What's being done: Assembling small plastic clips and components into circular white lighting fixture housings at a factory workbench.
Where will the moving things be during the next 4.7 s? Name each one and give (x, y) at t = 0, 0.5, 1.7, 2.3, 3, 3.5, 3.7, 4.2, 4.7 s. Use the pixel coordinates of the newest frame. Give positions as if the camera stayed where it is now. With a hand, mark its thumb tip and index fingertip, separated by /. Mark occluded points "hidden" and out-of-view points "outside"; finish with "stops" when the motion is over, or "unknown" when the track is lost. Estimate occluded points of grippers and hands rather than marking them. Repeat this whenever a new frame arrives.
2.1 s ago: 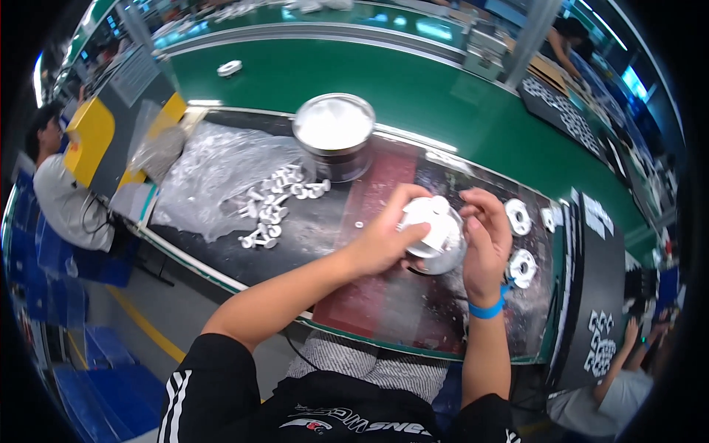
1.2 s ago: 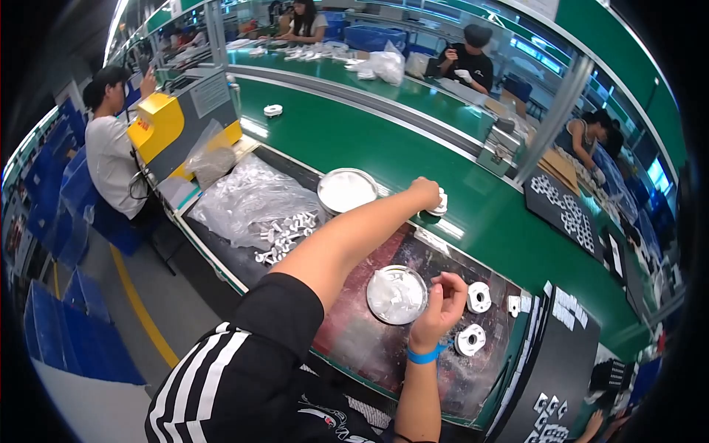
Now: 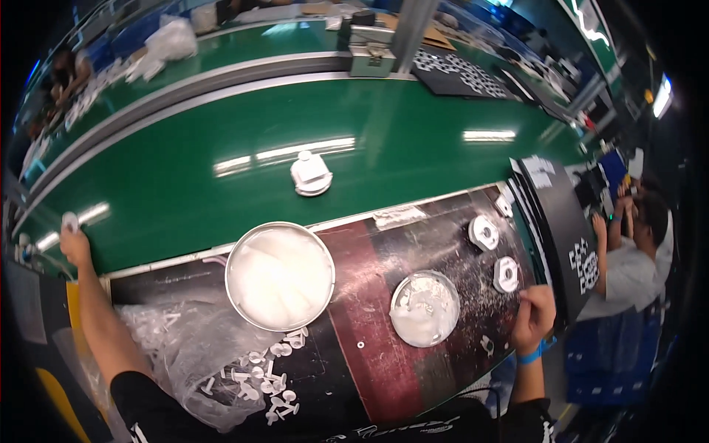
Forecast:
white round housing: (70, 223) (87, 212) (459, 347) (490, 357) (434, 289) (393, 281) (389, 283) (390, 281) (409, 278)
square plate with black knob: hidden hidden hidden (599, 290) (564, 283) (446, 297) (449, 304) (451, 296) (451, 308)
left hand: (74, 229)/(66, 222) (89, 207)/(85, 209) (502, 386)/(471, 349) (501, 364)/(472, 331) (448, 286)/(462, 284) (429, 303)/(399, 260) (438, 313)/(411, 270) (432, 302)/(412, 271) (421, 293)/(425, 266)
right hand: (527, 297)/(524, 296) (549, 311)/(548, 308) (504, 360)/(487, 357) (591, 303)/(593, 298) (571, 285)/(566, 281) (447, 309)/(457, 291) (448, 312)/(457, 295) (449, 315)/(458, 269) (454, 316)/(467, 299)

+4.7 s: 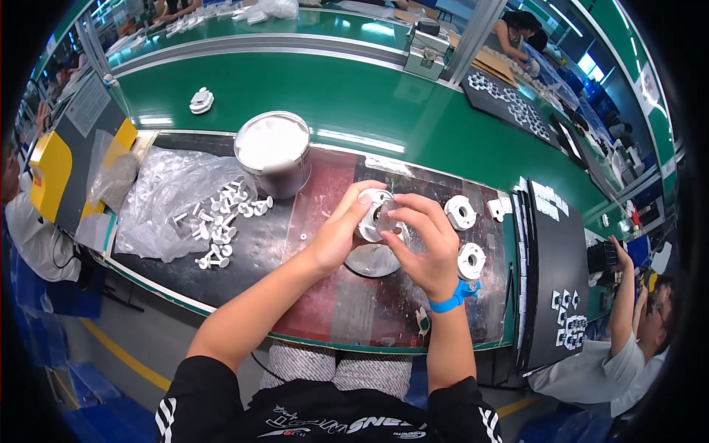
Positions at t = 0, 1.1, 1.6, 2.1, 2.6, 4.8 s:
white round housing: (374, 214) (370, 208) (363, 179) (360, 173) (343, 166) hidden
square plate with black knob: (384, 215) (371, 206) (364, 176) (362, 171) (343, 164) hidden
left hand: (365, 193)/(382, 185) (371, 197)/(381, 184) (369, 178)/(369, 163) (366, 172)/(365, 155) (346, 165)/(349, 151) unknown
right hand: (388, 234)/(400, 210) (380, 237)/(387, 210) (268, 257)/(254, 247) (239, 228)/(228, 218) (387, 297)/(388, 289) (392, 252)/(395, 245)

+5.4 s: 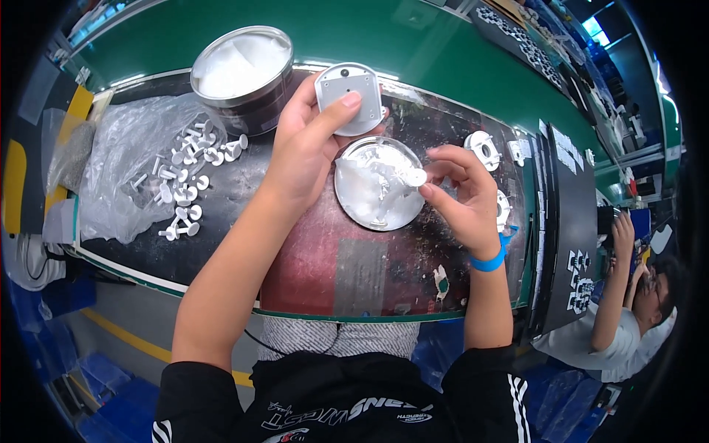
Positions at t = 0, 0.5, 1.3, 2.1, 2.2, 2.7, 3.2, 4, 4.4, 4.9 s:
white round housing: (349, 100) (363, 116) (362, 109) (359, 110) (358, 109) (358, 112) (358, 112) (373, 128) (372, 125) (344, 98)
square plate with black knob: (349, 99) (363, 114) (362, 107) (359, 108) (359, 107) (358, 110) (359, 110) (374, 126) (373, 122) (344, 95)
white plastic pin with round head: (414, 177) (439, 168) (395, 162) (440, 166) (438, 171) (429, 180) (424, 172) (449, 160) (434, 169) hidden
left hand: (356, 92)/(357, 78) (369, 104)/(364, 82) (369, 99)/(362, 79) (364, 100)/(356, 77) (362, 98)/(355, 76) (362, 101)/(355, 77) (364, 102)/(355, 77) (381, 118)/(371, 94) (380, 116)/(371, 90) (343, 86)/(337, 70)
right hand: (419, 192)/(426, 167) (443, 181)/(441, 156) (418, 176)/(405, 166) (450, 175)/(444, 157) (450, 180)/(443, 165) (443, 186)/(436, 175) (438, 181)/(432, 165) (452, 170)/(450, 151) (443, 180)/(446, 162) (402, 151)/(398, 137)

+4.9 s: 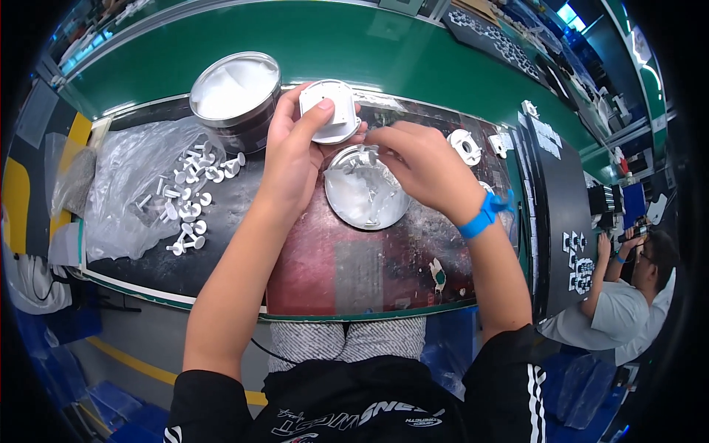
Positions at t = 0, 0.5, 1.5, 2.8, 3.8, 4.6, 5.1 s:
white round housing: (329, 112) (333, 105) (337, 136) (381, 198) (378, 194) (332, 67) (296, 59)
square plate with black knob: (329, 110) (322, 104) (344, 128) (398, 189) (396, 186) (349, 62) hidden
white plastic pin with round head: hidden hidden (419, 136) (411, 150) (397, 165) (340, 53) (313, 48)
left hand: (327, 101)/(322, 88) (316, 94)/(311, 84) (349, 121)/(341, 103) (410, 182)/(403, 163) (407, 175)/(401, 160) (353, 59)/(333, 53) (372, 41)/(403, 27)
right hand: (387, 155)/(382, 143) (356, 149)/(356, 146) (431, 138)/(428, 122) (430, 149)/(428, 133) (426, 163)/(419, 152) (430, 129)/(431, 120) (444, 136)/(450, 130)

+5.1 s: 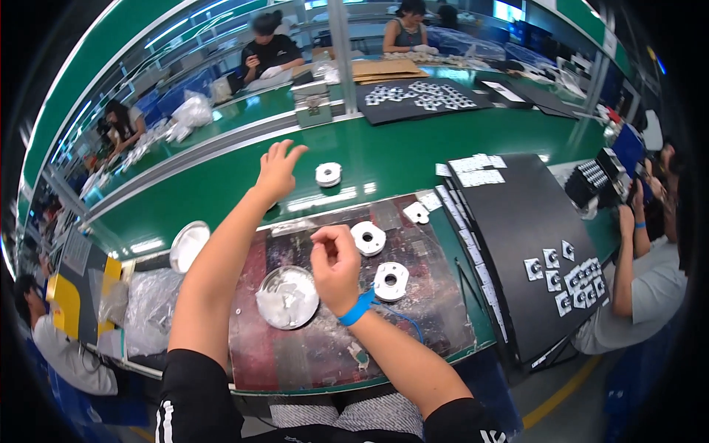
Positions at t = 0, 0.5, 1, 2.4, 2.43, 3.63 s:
white round housing: (262, 195) (237, 197) stops
white plastic pin with round head: (269, 184) (250, 187) (232, 190) stops
white round housing: (328, 174) (318, 181) (243, 218) (206, 281) (204, 280) (190, 283)
left hand: (285, 174)/(301, 151) (308, 182)/(324, 175) (281, 213)/(268, 205) (246, 250)/(257, 240) (242, 251)/(253, 240) (228, 253)/(238, 241)
right hand: (317, 244)/(316, 240) (317, 244)/(315, 241) (326, 239)/(325, 237) (197, 316)/(195, 313) (197, 315)/(196, 313) (343, 296)/(341, 289)

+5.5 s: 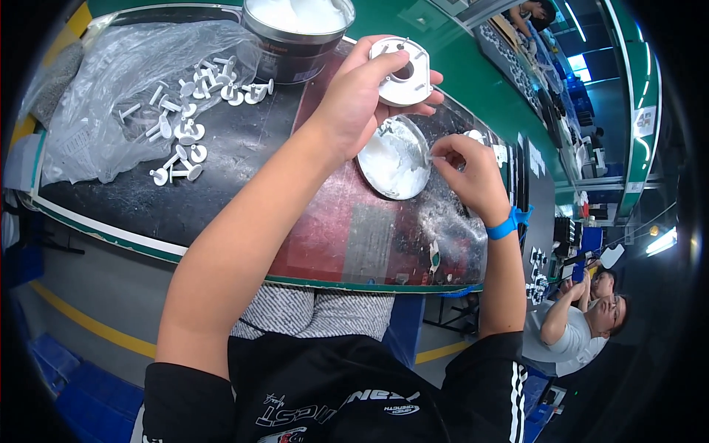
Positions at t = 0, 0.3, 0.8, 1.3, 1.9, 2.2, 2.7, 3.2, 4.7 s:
white round housing: hidden (400, 70) (397, 72) (395, 72) (393, 69) (389, 69) (382, 68) (403, 86) (402, 127)
white plastic pin with round head: (429, 155) (428, 153) (425, 147) (426, 143) (427, 153) (429, 157) (424, 158) (455, 126) (442, 142)
right hand: (441, 162)/(440, 153) (440, 157)/(440, 146) (438, 150)/(439, 141) (439, 145)/(440, 136) (439, 155)/(440, 143) (439, 159)/(440, 146) (436, 163)/(430, 144) (458, 138)/(458, 121) (443, 157)/(452, 131)

